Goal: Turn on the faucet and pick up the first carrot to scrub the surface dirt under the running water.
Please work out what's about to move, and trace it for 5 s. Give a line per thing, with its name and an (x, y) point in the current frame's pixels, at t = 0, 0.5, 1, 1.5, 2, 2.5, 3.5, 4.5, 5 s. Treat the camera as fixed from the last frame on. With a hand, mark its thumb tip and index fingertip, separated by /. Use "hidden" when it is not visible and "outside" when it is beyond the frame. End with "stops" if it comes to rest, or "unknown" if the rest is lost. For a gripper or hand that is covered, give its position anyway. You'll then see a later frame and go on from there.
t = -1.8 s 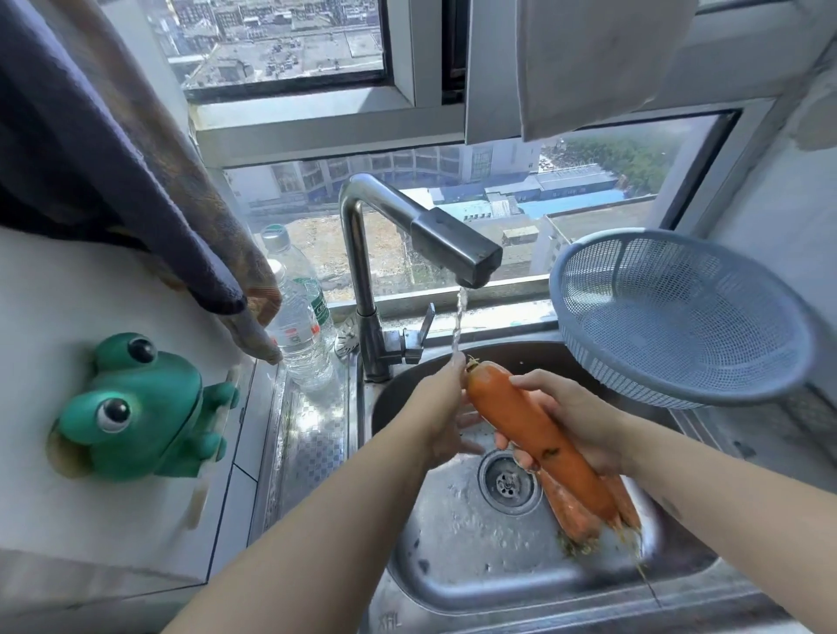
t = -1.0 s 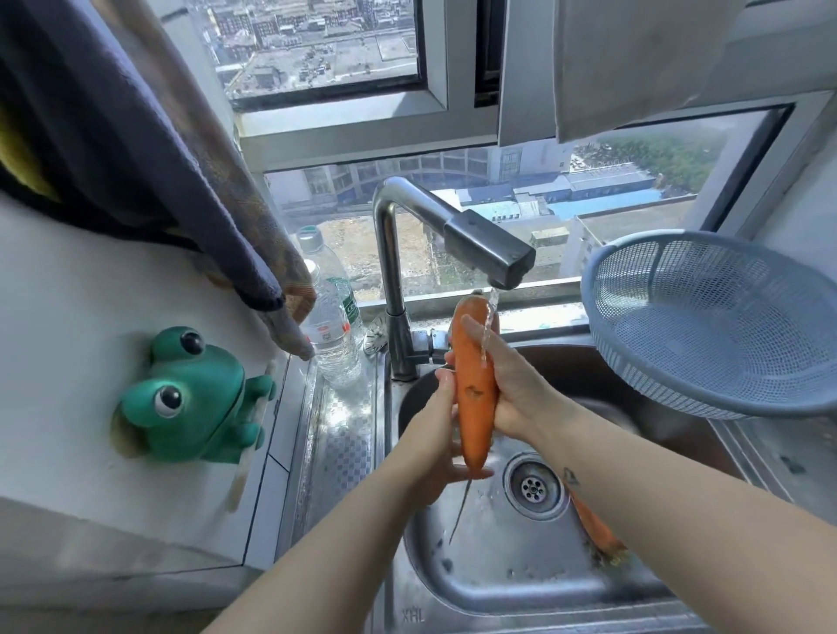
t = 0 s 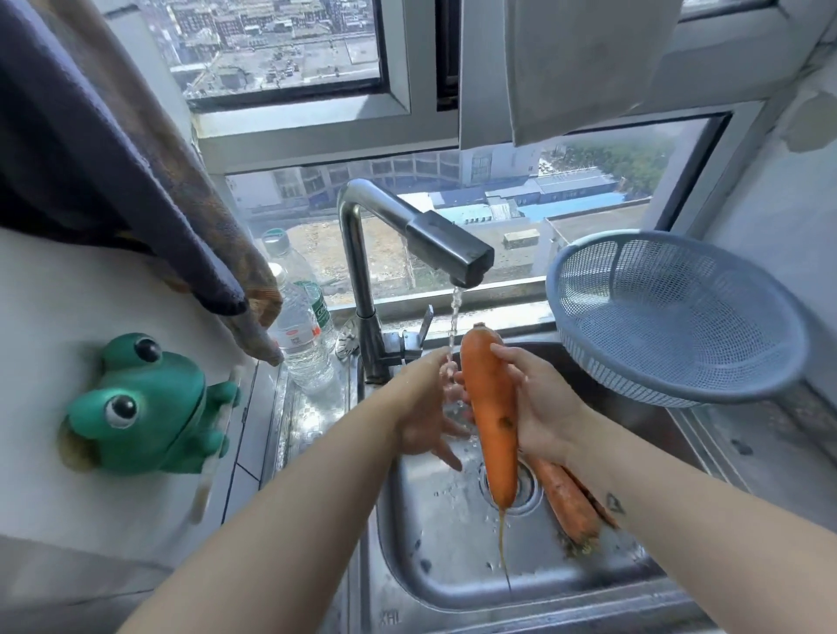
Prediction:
orange carrot with a dark notch: (493, 414) (455, 433) (459, 426) (456, 424) (481, 373) (480, 377) (469, 411) (437, 434) (443, 429)
left hand: (456, 350)/(487, 379) (452, 366)/(462, 359) (449, 340)/(472, 357) (438, 380)/(486, 424) (459, 378)/(473, 400) (451, 386)/(475, 413) (470, 438)/(488, 424) (444, 439)/(457, 429) (451, 437)/(462, 422)
right hand: (486, 347)/(456, 364) (447, 354)/(414, 371) (454, 354)/(428, 358) (414, 352)/(418, 358) (497, 307)/(500, 311) (501, 345)/(495, 332) (488, 343)/(471, 340) (448, 389)/(449, 356) (460, 389)/(458, 353)

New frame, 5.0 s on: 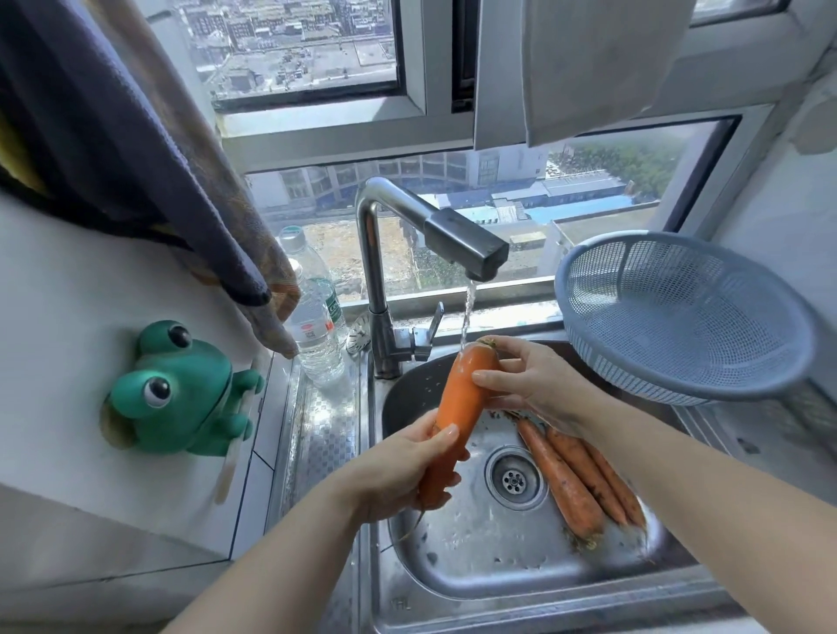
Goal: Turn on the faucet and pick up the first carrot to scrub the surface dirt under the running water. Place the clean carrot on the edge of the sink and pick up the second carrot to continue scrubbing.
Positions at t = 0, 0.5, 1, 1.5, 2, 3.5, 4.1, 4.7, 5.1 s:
orange carrot with a dark notch: (455, 421) (448, 419) (443, 397) (470, 380) (465, 378) (343, 463) stops
thick orange carrot with a thin root: (561, 480) (561, 480) (561, 480) (561, 480) (561, 480) (561, 480) (561, 480) (561, 480) (552, 465)
left hand: (464, 428)/(473, 414) (454, 430)/(464, 411) (449, 436)/(434, 391) (483, 414)/(458, 375) (471, 417)/(449, 381) (361, 450)/(330, 412) (368, 445)/(322, 411) (508, 503)/(499, 486) (511, 499)/(504, 483)
right hand: (472, 382)/(470, 348) (476, 387)/(459, 341) (452, 390)/(447, 349) (460, 360)/(487, 302) (475, 321)/(467, 329) (351, 464)/(357, 391) (453, 491)/(452, 470) (575, 451)/(564, 421) unknown

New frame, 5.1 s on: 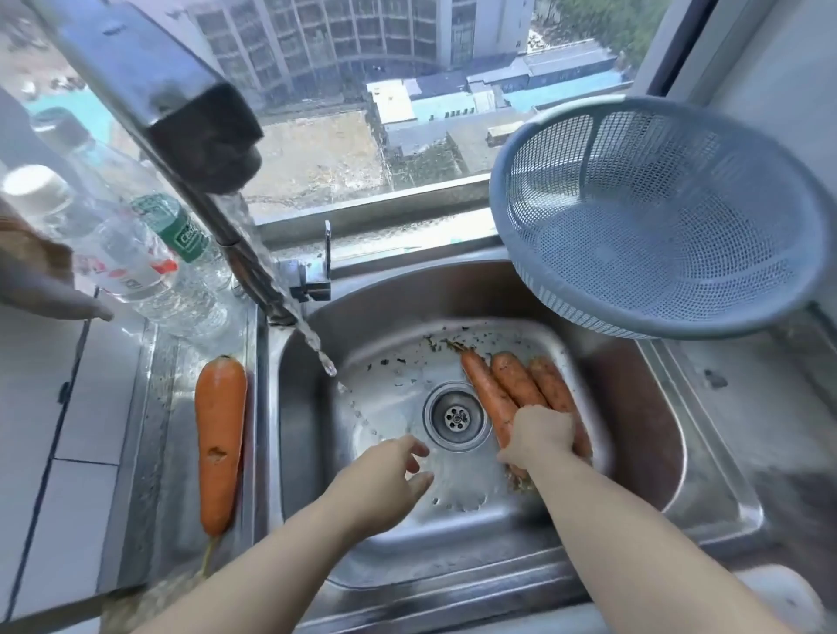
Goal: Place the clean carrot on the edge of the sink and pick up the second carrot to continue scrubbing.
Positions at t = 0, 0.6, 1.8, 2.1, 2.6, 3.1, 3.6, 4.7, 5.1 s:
thick orange carrot with a thin root: (461, 437) (420, 459) (396, 447) (398, 434) (412, 432) stops
left hand: (432, 465)/(428, 441) (341, 399)/(368, 418) (343, 380)/(355, 388) (324, 367)/(347, 362) (385, 372)/(387, 370) (363, 375)/(374, 374) (364, 376)/(378, 375) (363, 384)/(374, 370) (355, 384)/(367, 372)

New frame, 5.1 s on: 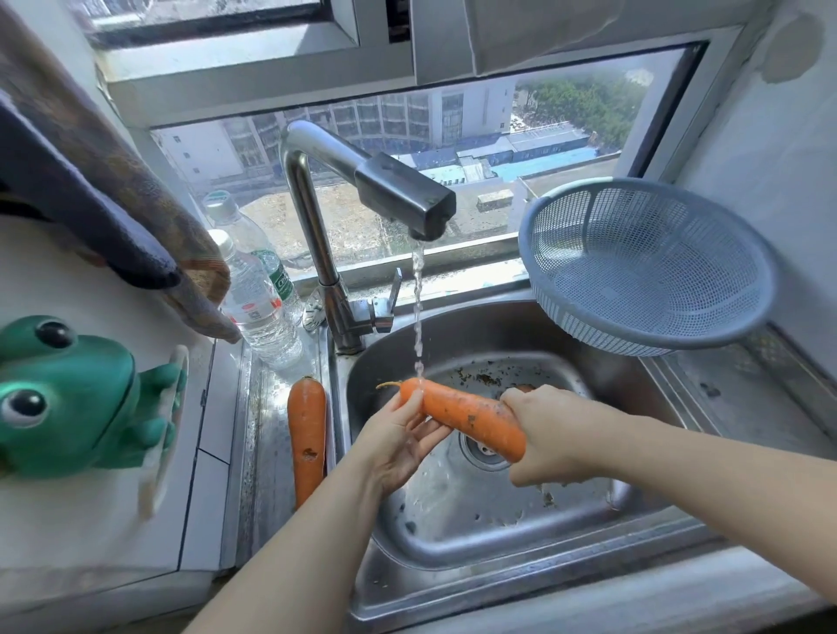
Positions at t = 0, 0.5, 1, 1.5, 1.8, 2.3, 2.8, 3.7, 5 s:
thick orange carrot with a thin root: (480, 421) (475, 426) (471, 439) (476, 451) (488, 445) (473, 448) (489, 439) (478, 443) (454, 431)
left hand: (426, 391)/(435, 382) (426, 390)/(431, 384) (429, 394)/(430, 395) (418, 378)/(424, 386) (436, 385)/(429, 385) (409, 390)/(422, 396) (425, 375)/(438, 377) (430, 372)/(437, 371) (450, 388)/(431, 384)
right hand: (514, 469)/(513, 426) (504, 473)/(503, 430) (483, 486)/(486, 432) (469, 490)/(489, 465) (485, 483)/(500, 460) (477, 490)/(488, 452) (477, 462)/(483, 464) (465, 473)/(480, 465) (444, 476)/(454, 450)

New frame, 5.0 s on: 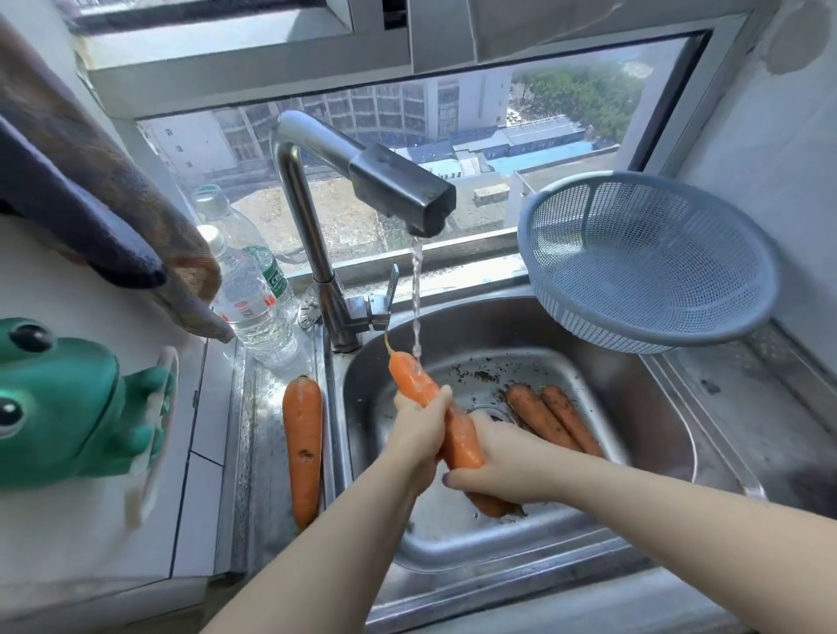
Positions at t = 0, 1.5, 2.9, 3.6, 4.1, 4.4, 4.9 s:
thick orange carrot with a thin root: (452, 431) (440, 386) (432, 393) (433, 397) (426, 394) (429, 396) (419, 397)
left hand: (448, 387)/(429, 382) (454, 440)/(428, 408) (427, 435)/(401, 413) (432, 444)/(408, 429) (430, 438)/(402, 417) (427, 441)/(398, 415) (413, 441)/(388, 417)
right hand: (443, 478)/(453, 451) (422, 340)/(434, 345) (408, 362)/(422, 373) (435, 361)/(419, 379) (420, 377)/(407, 374) stops

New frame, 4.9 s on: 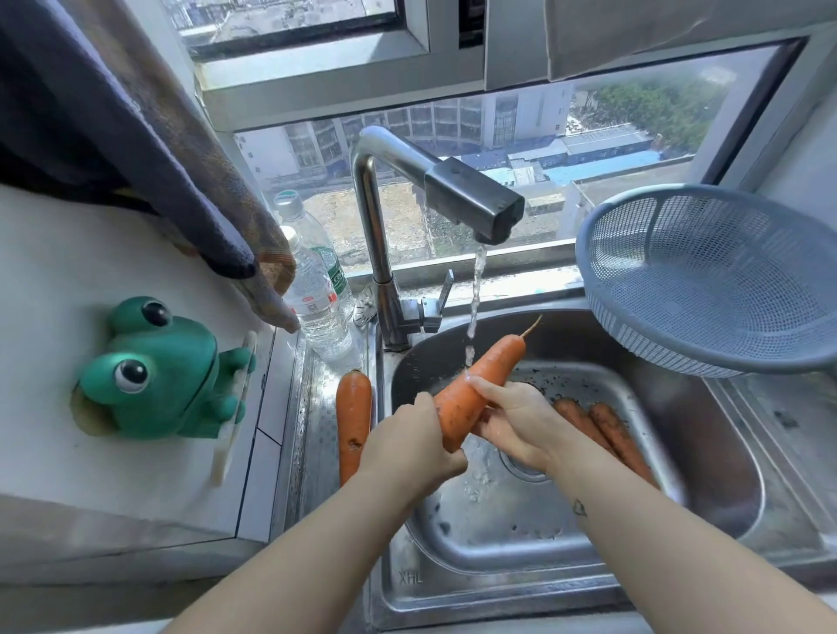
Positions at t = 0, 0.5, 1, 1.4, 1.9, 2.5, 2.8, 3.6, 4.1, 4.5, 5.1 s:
thick orange carrot with a thin root: (467, 400) (468, 398) (468, 398) (468, 405) (470, 407) (461, 402) (472, 414) (449, 430) (446, 429) (468, 423) (522, 368)
left hand: (458, 441)/(435, 416) (459, 441)/(436, 412) (457, 445)/(434, 417) (457, 451)/(434, 423) (464, 451)/(439, 423) (458, 452)/(430, 429) (473, 462)/(447, 450) (448, 483)/(429, 476) (445, 485)/(426, 468) (474, 461)/(456, 470) (453, 358)/(459, 371)
right hand: (467, 378)/(455, 382) (462, 384)/(458, 383) (465, 394)/(457, 387) (458, 382)/(461, 394) (458, 384)/(462, 395) (458, 389)/(451, 391) (477, 366)/(486, 367) (466, 379)/(485, 350) (458, 382)/(460, 365) (469, 360)/(470, 370) (504, 345)/(515, 338)

